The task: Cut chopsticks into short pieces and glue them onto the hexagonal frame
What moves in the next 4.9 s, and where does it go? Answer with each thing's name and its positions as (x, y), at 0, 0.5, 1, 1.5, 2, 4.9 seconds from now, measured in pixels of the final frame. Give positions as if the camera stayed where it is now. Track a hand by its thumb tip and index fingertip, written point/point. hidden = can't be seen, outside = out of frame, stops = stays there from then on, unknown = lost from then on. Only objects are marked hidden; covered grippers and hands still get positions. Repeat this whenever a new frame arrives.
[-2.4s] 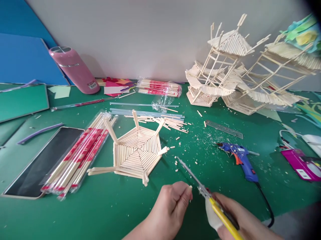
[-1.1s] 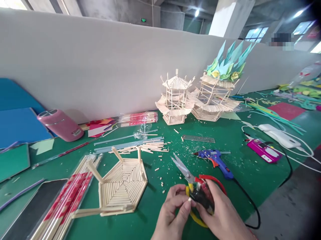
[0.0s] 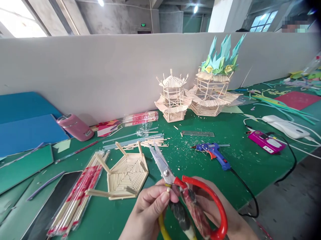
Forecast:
scissors with red and yellow handles: (177, 189) (176, 185) (170, 178) (172, 180) (169, 174) (215, 177)
short chopstick piece: (168, 190) (167, 183) (172, 186) (174, 182) (172, 174) (175, 180)
left hand: (172, 192)/(176, 200) (169, 185)/(175, 190) (173, 188)/(182, 190) (173, 185)/(183, 184) (173, 180)/(180, 175) (176, 179)/(183, 187)
right hand: (190, 192)/(184, 190) (211, 199)/(206, 197) (207, 184)/(205, 175) (192, 179)/(189, 181) (186, 189)/(182, 190) (209, 186)/(213, 176)

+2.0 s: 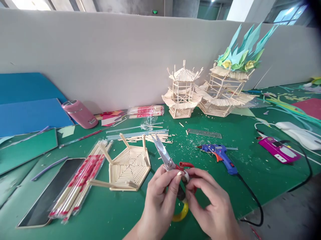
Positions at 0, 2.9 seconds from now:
scissors with red and yellow handles: (175, 173) (221, 181)
left hand: (179, 180)/(188, 176) (180, 179)/(187, 186)
right hand: (192, 190)/(188, 192) (214, 189)/(218, 179)

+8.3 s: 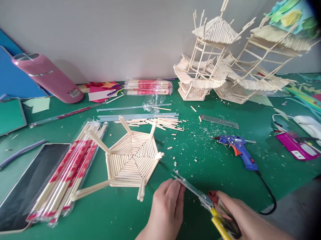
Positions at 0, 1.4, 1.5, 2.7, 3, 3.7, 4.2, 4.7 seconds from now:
scissors with red and yellow handles: hidden (218, 211) (219, 214) (215, 207) (217, 212) (214, 210) (217, 208) (213, 205)
short chopstick piece: (183, 181) (187, 188) (189, 190) (186, 184) (187, 187) (186, 183) (187, 185) (185, 182)
left hand: (181, 186)/(186, 196) (189, 192)/(192, 206) (189, 194)/(194, 204) (186, 187)/(187, 206) (187, 188)/(191, 203) (185, 189)/(184, 207) (188, 189)/(191, 204) (185, 187)/(185, 205)

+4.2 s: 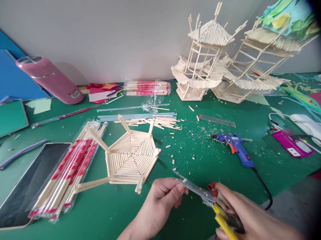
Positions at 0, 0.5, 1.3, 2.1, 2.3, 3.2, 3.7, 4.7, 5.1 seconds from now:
scissors with red and yellow handles: (213, 203) (210, 201) (213, 203) (210, 203) (210, 204) (210, 202) (210, 200) (205, 198) (207, 202)
short chopstick piece: (184, 181) (182, 178) (184, 181) (183, 180) (184, 181) (183, 181) (183, 179) (180, 175) (182, 178)
left hand: (185, 185)/(188, 199) (182, 183)/(182, 199) (184, 185)/(189, 196) (184, 183)/(187, 195) (185, 183)/(187, 198) (184, 186)/(186, 203) (184, 182)/(185, 199) (181, 178)/(184, 191) (183, 183)/(184, 198)
right hand: (229, 231)/(219, 211) (224, 224)/(216, 211) (224, 232)/(216, 207) (218, 226)/(207, 199) (223, 230)/(211, 207) (223, 236)/(210, 206) (220, 220)/(219, 210) (219, 227)/(215, 214) (217, 230)/(215, 214)

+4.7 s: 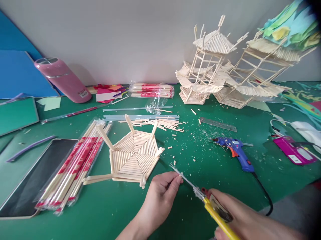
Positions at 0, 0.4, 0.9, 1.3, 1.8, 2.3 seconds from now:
scissors with red and yellow handles: (205, 199) (207, 203) (205, 199) (215, 183) (242, 168) (235, 162)
short chopstick piece: (181, 175) (183, 178) (185, 180) (189, 185) (184, 180) (179, 176)
left hand: (182, 177)/(184, 191) (184, 182)/(184, 197) (184, 188)/(188, 201) (189, 187)/(192, 197) (182, 187)/(188, 184) (177, 182)/(182, 174)
right hand: (218, 228)/(215, 215) (216, 230)/(214, 214) (214, 230)/(210, 219) (219, 204)/(216, 197) (223, 181)/(220, 163) (220, 173)/(220, 167)

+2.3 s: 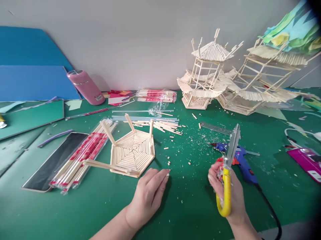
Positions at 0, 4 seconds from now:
scissors with red and yellow handles: (227, 167) (209, 207)
right hand: (210, 176)/(212, 171) (209, 223)/(214, 198)

